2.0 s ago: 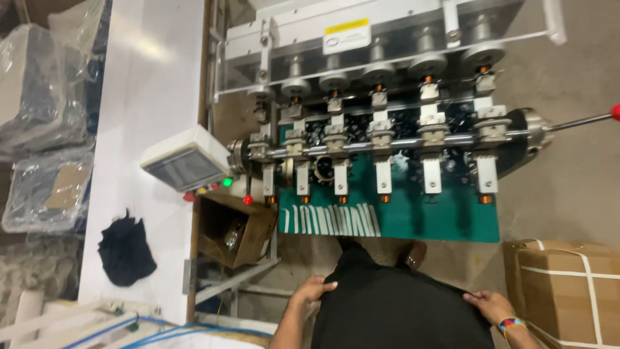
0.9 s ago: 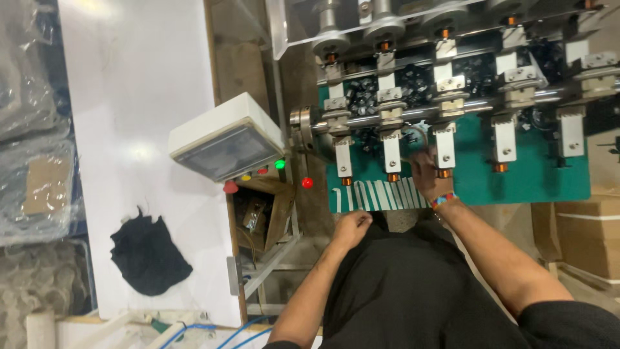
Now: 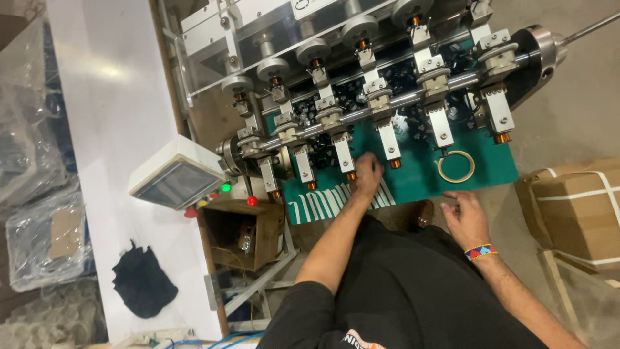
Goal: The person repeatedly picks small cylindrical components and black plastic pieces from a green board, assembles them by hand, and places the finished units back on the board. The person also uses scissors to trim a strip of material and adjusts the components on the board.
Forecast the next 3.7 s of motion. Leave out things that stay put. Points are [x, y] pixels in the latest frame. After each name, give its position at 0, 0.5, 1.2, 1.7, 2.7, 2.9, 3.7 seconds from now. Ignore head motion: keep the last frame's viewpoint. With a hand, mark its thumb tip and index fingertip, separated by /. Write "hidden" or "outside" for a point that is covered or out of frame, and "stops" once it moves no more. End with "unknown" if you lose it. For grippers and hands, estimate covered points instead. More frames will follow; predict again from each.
left hand: [381, 163]/[378, 161] [389, 214]/[384, 211] [375, 196]/[378, 195] [370, 196]/[370, 193] [372, 191]/[373, 186] [356, 198]/[352, 194] [371, 223]/[368, 216]
right hand: [441, 205]/[445, 193] [405, 181]/[398, 183] [389, 180]/[382, 179] [377, 184]/[372, 184] [379, 177]/[375, 177] [378, 183]/[375, 182] [381, 213]/[379, 214]

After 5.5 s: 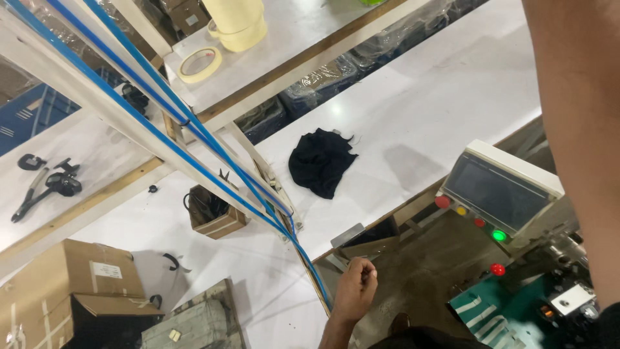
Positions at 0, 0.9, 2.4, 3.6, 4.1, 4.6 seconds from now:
left hand: [374, 272]/[370, 270] [366, 257]/[365, 256] [328, 207]/[326, 206] [239, 49]/[231, 52] [361, 142]/[362, 140] outside

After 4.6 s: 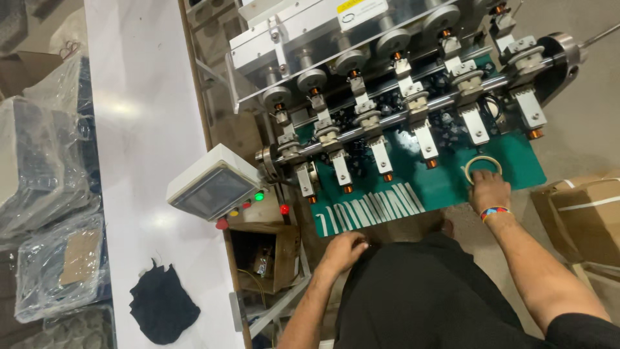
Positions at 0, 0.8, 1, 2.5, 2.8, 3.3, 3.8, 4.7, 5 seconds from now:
thin masking tape roll: [482, 171] [469, 218] [472, 220] [494, 246] [494, 241] [489, 236] [473, 227] [459, 223] [457, 235]
left hand: [364, 247]/[362, 240] [464, 221]/[451, 208] [470, 223]/[457, 215] [433, 121]/[426, 117] [405, 55]/[399, 55] [412, 63]/[405, 72] [469, 225]/[463, 213] [447, 188]/[441, 179] [460, 232]/[447, 224]
right hand: [469, 184]/[472, 173] [474, 235]/[472, 224] [474, 234]/[472, 223] [480, 243]/[483, 246] [480, 236]/[485, 244] [476, 235]/[484, 245] [467, 235]/[465, 231] [449, 215]/[451, 223] [448, 236]/[448, 230]

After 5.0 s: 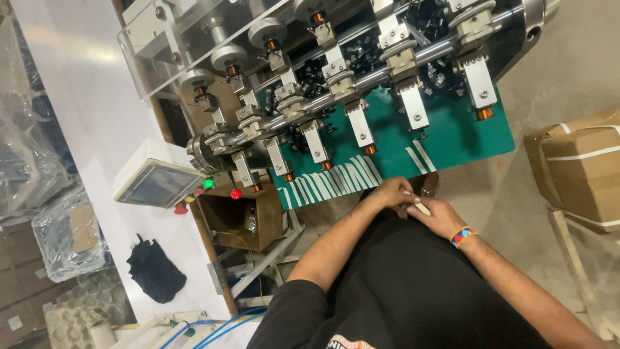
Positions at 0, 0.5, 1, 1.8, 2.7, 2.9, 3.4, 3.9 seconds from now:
thin masking tape roll: [418, 204] [420, 195] [413, 191] [405, 189] [401, 191] [403, 189] [407, 212] [392, 189]
masking tape strip: hidden hidden [406, 180] [395, 161] stops
left hand: [422, 199]/[413, 189] [408, 152]/[401, 142] [403, 173]/[399, 169] [392, 150]/[390, 155] [385, 149]/[382, 147] [386, 160]/[373, 146] [374, 159]/[367, 158] [381, 157]/[370, 139]
right hand: [407, 206]/[411, 197] [409, 177]/[409, 193] [413, 194]/[409, 201] [405, 186]/[398, 195] [398, 178]/[393, 194] [397, 183]/[398, 198] [399, 212]/[402, 211] [393, 182]/[389, 195]

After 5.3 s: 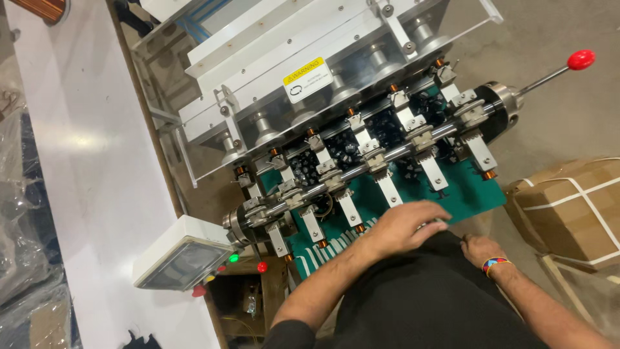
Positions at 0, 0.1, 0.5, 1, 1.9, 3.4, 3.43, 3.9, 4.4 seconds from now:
copper coil on black bobbin: [489, 174] [489, 174] [489, 174] [489, 174] [418, 254] [408, 247] [411, 248] [422, 242] [415, 248]
left hand: [441, 228]/[445, 218] [470, 199]/[478, 186] [463, 172]/[461, 170] [447, 196]/[452, 205] [425, 262]/[421, 238] [401, 248]/[393, 235] [404, 249]/[395, 236] [413, 244]/[406, 231] [412, 249]/[405, 233]
right hand: [456, 239]/[460, 236] [456, 235]/[458, 232] [474, 222]/[474, 220] [475, 187]/[464, 180] [421, 232]/[437, 251] [420, 202]/[415, 187] [419, 201]/[414, 187] [423, 225]/[416, 210] outside

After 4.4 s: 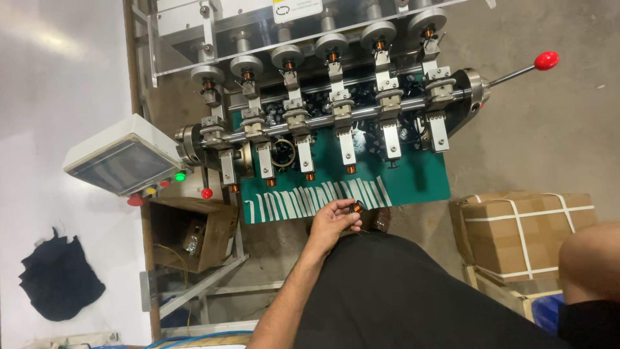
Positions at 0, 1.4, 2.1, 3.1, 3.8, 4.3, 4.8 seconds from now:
copper coil on black bobbin: [356, 208] [347, 211] [349, 214] [342, 217] [348, 198] [328, 207] [326, 218]
masking tape strip: [384, 191] [384, 191] [384, 191] [384, 191] [353, 221] [343, 217] [337, 217]
left hand: [355, 215]/[354, 201] [349, 217]/[349, 203] [348, 220]/[348, 206] [342, 224]/[342, 211] [348, 210]/[348, 189] [335, 214]/[336, 199] [328, 217]/[339, 213]
right hand: [531, 248]/[549, 231] [428, 182]/[429, 160] [538, 267]/[557, 233] [377, 178]/[377, 169] [354, 200]/[355, 190] [350, 228]/[348, 231] [343, 215]/[343, 212]

